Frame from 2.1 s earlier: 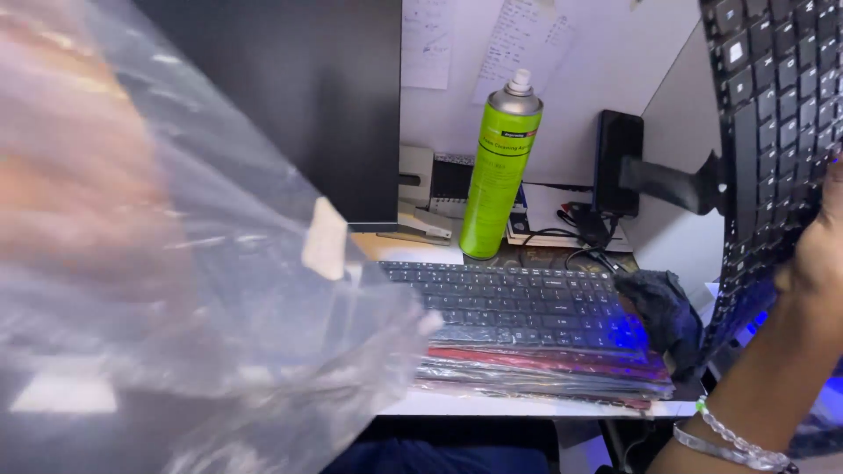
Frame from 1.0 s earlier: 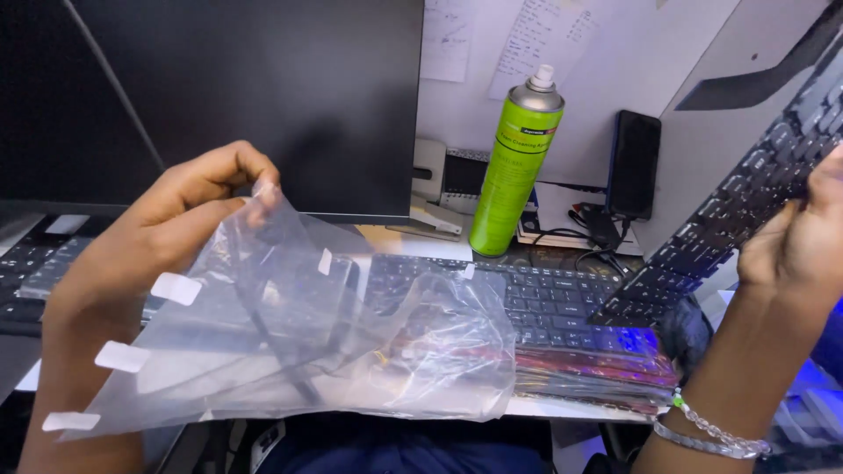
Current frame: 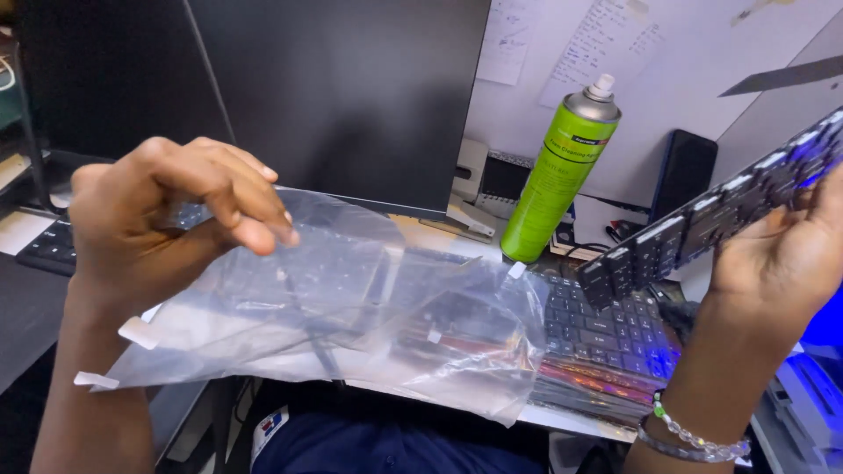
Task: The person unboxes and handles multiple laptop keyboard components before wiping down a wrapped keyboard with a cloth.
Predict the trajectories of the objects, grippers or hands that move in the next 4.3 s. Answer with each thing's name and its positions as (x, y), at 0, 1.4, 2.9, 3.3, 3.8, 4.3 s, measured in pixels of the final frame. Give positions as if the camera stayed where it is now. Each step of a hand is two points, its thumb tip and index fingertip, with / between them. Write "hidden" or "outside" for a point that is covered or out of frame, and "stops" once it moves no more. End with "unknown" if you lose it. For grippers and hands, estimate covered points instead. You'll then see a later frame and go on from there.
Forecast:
black laptop keyboard with silver back: (744, 204) (645, 178) (529, 165) (437, 200) (403, 247) (352, 319)
clear plastic bag with white stickers: (336, 309) (342, 312) (321, 322) (319, 332) (316, 341) (331, 334)
left hand: (283, 240)/(223, 219) (251, 277)/(235, 245) (266, 236)/(228, 208) (256, 223)/(218, 195) (169, 246)/(156, 199) (218, 220)/(194, 202)
right hand: (838, 161)/(825, 138) (675, 204)/(749, 164) (558, 205)/(566, 164) (524, 240)/(525, 215) (497, 265)/(502, 252) (450, 319)/(445, 321)

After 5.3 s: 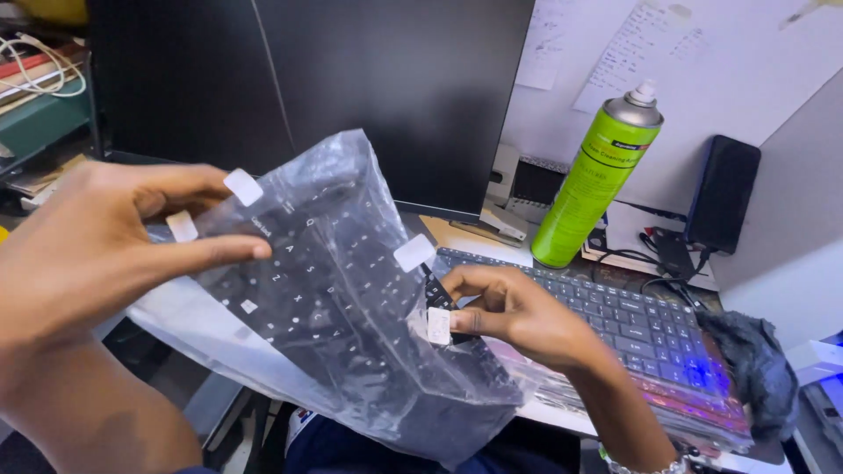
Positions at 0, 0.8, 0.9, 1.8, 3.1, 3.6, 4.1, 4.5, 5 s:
black laptop keyboard with silver back: (362, 316) (338, 303) (337, 298) (361, 257) (247, 170) (610, 247) (593, 296) (564, 315) (552, 317)
clear plastic bag with white stickers: (349, 303) (352, 284) (350, 285) (408, 217) (291, 141) (618, 212) (610, 287) (572, 316) (544, 342)
left hand: (261, 256)/(247, 209) (304, 204)/(129, 124) (249, 188)/(134, 143) (300, 131)/(296, 196) (15, 95)/outside (466, 172)/(431, 137) (449, 246)/(451, 223) (421, 262)/(423, 245) (384, 297)/(422, 272)
right hand: (444, 322)/(444, 315) (421, 334)/(393, 286) (422, 330)/(408, 276) (407, 321)/(400, 280) (606, 343)/(534, 270) (782, 349)/(806, 328) (758, 361)/(776, 334) (714, 384)/(706, 363) (701, 445)/(705, 424)

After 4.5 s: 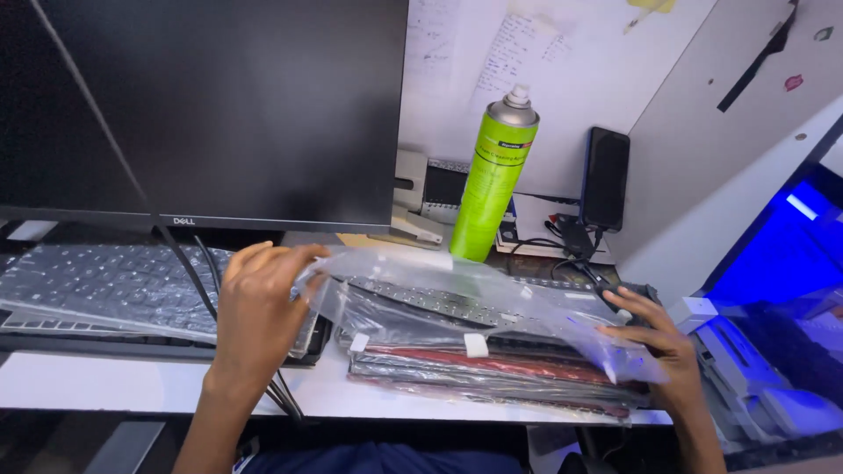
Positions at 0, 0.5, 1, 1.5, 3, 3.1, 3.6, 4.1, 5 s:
black laptop keyboard with silver back: (474, 305) (465, 309) (469, 312) (465, 315) (445, 315) (444, 317) (440, 313) stops
clear plastic bag with white stickers: (481, 305) (460, 335) (460, 337) (450, 335) (427, 314) (426, 316) (421, 314) stops
left hand: (325, 274)/(324, 256) (292, 317)/(330, 284) (308, 355)/(371, 326) (352, 365)/(378, 345) (336, 313)/(364, 270) (410, 344)/(434, 289) (557, 388)/(569, 349) (572, 373)/(562, 372) (563, 385)/(558, 349)
right hand: (611, 345)/(602, 328) (607, 403)/(608, 383) (598, 404)/(603, 402) (601, 411)/(592, 401) (589, 380)/(588, 379) (585, 378)/(585, 377) (598, 378)/(595, 377) (606, 397)/(624, 404) (571, 390)/(590, 373)

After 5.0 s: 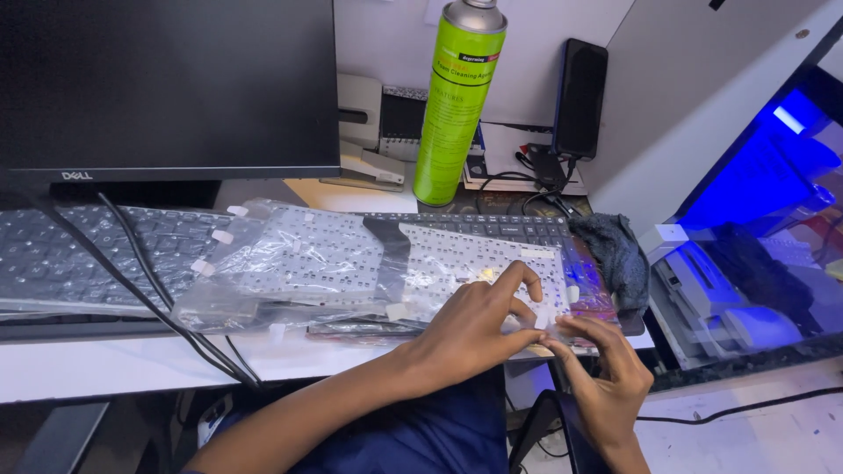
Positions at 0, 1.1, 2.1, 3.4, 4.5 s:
left hand: (538, 336)/(533, 300) (530, 334)/(524, 271) (510, 293)/(515, 253) (508, 324)/(528, 295) (506, 330)/(518, 292)
right hand: (547, 338)/(566, 320) (536, 351)/(550, 341) (534, 329)/(518, 303) (561, 305)/(557, 310) (587, 297)/(591, 281)

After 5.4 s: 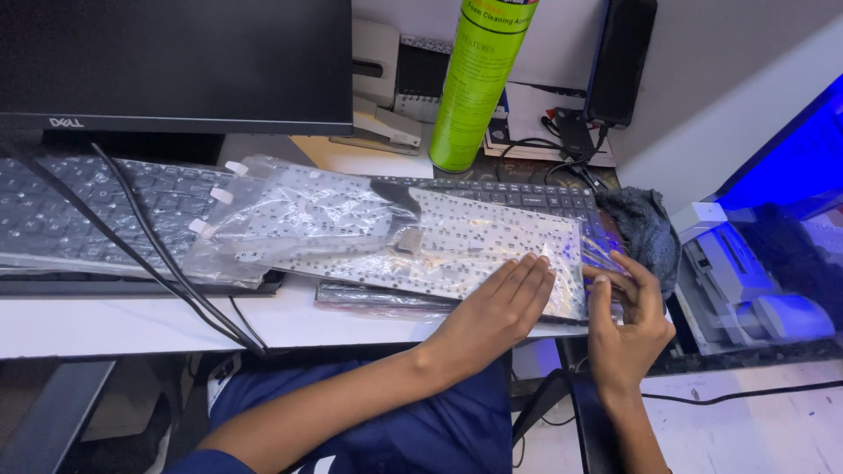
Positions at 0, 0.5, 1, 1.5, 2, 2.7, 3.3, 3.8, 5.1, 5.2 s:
black laptop keyboard with silver back: (419, 237) (411, 238) (410, 238) (413, 243) (409, 238) (411, 240) (411, 240) (409, 239) (400, 237) (402, 237)
left hand: (526, 304)/(550, 274) (527, 302)/(547, 274) (536, 326)/(531, 273) (464, 258)/(456, 246) (461, 252)/(456, 231) (466, 246)/(459, 240) (462, 242)/(455, 244) (461, 244)/(451, 250) (255, 254)/(255, 260) (257, 255)/(261, 246)
right hand: (605, 278)/(613, 258) (557, 297)/(560, 256) (551, 297)/(553, 262) (538, 273)/(535, 252) (478, 244)/(476, 242) (494, 234)/(490, 238) (505, 222)/(497, 228) (501, 217)/(495, 224) (490, 232)/(486, 238) (485, 231)/(483, 238)

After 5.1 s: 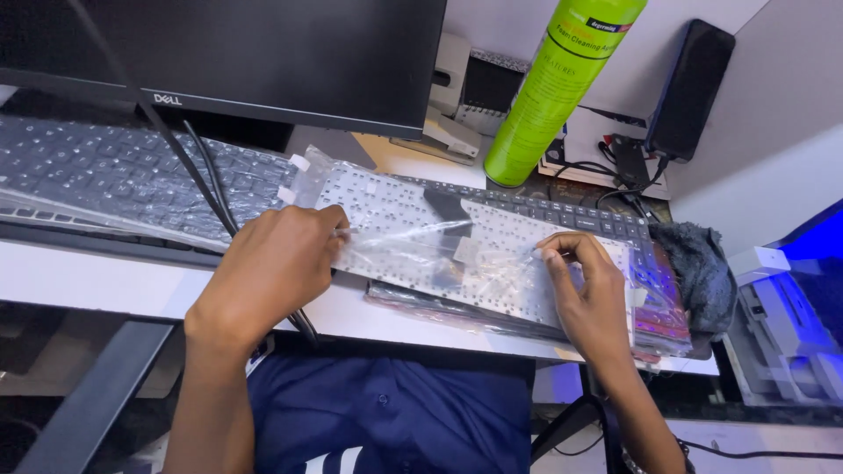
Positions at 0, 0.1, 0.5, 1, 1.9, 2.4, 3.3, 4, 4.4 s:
left hand: (322, 243)/(320, 249) (321, 244)/(323, 236) (478, 281)/(508, 238) (508, 271)/(502, 262) (512, 258)/(497, 266) (511, 264)/(508, 256) (530, 327)/(515, 251) stops
right hand: (550, 251)/(544, 256) (545, 250)/(540, 256) (544, 248)/(542, 254) (525, 261)/(530, 257) (530, 254)/(528, 258) (532, 250)/(530, 257) (527, 257)/(526, 260) (534, 254)/(536, 263) (561, 244)/(560, 260)

